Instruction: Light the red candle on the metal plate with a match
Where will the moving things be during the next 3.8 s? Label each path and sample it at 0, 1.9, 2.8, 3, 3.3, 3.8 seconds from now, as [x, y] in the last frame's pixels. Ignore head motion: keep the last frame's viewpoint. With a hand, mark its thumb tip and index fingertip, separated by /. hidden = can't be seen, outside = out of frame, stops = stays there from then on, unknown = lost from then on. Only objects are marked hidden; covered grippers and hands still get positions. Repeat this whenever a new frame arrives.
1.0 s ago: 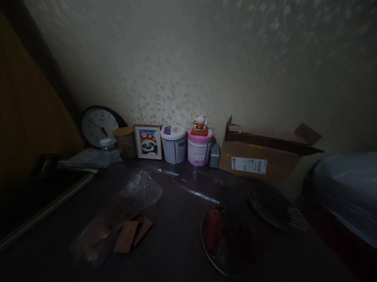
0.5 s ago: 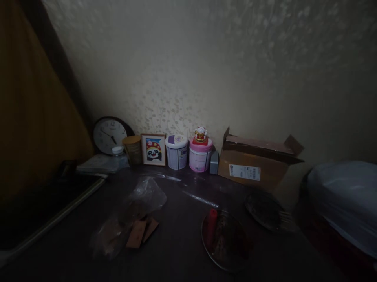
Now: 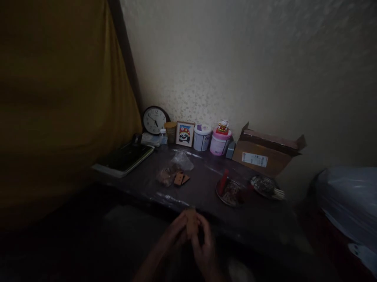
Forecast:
clear plastic bag: [176, 166] [176, 166] [173, 168] [173, 168] [174, 162] [178, 158]
bunch of brown matchboxes: [167, 175] [167, 175] [168, 177] [170, 176] [175, 171] [173, 170]
right hand: [195, 232]/[196, 217] outside/[271, 276] [172, 170]/[173, 169] [175, 170]/[175, 169] [180, 163]/[181, 162] [185, 162]/[184, 158]

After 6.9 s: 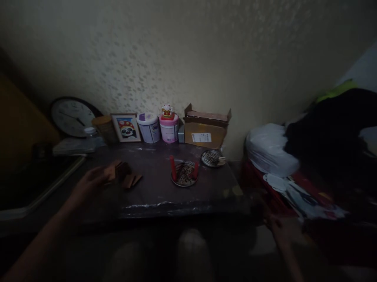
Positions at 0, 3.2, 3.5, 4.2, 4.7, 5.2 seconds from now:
brown matchbox: [110, 172] [126, 267] [126, 270] [128, 280] [128, 279] [131, 281]
right hand: [273, 210]/[272, 217] outside/[135, 246] [146, 253]/[140, 242] [140, 253]/[131, 259] [141, 258]/[136, 265] [144, 263]/[141, 272]

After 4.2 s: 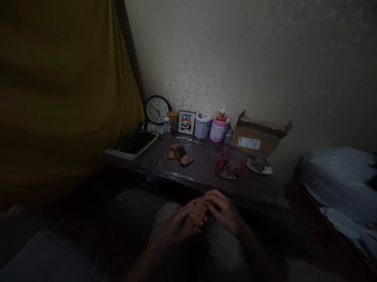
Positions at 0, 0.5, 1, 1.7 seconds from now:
brown matchbox: [198, 212] [198, 212] [198, 215] [200, 220]
left hand: [193, 203]/[204, 203] [194, 204]/[205, 205] [194, 206]/[206, 209] [195, 211]/[207, 206]
right hand: [207, 200]/[201, 201] [207, 204]/[203, 207] [208, 207]/[205, 212] [210, 213]/[209, 215]

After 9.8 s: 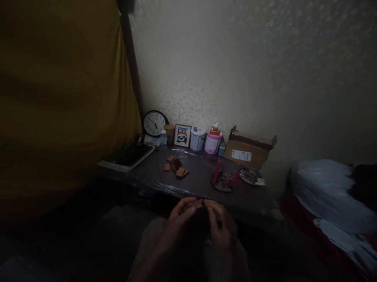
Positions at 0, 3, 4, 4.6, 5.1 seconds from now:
wooden match: [205, 204] [228, 178] [230, 169] [228, 162] [225, 161]
left hand: [197, 206]/[196, 200] [176, 207]/[179, 203] [174, 208]/[177, 203] stops
right hand: [211, 209]/[207, 204] [234, 179]/[238, 173] [235, 170]/[234, 170] [233, 164]/[234, 165] [230, 162]/[230, 165]

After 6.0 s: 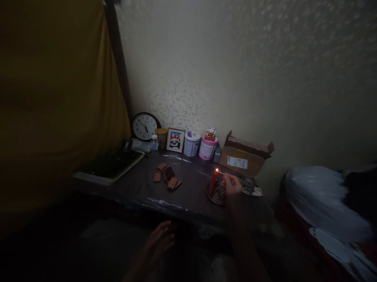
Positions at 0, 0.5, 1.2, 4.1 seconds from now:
right hand: [225, 173]/[225, 175] [225, 174]/[225, 175] [224, 173]/[224, 175] [269, 191]/[268, 194]

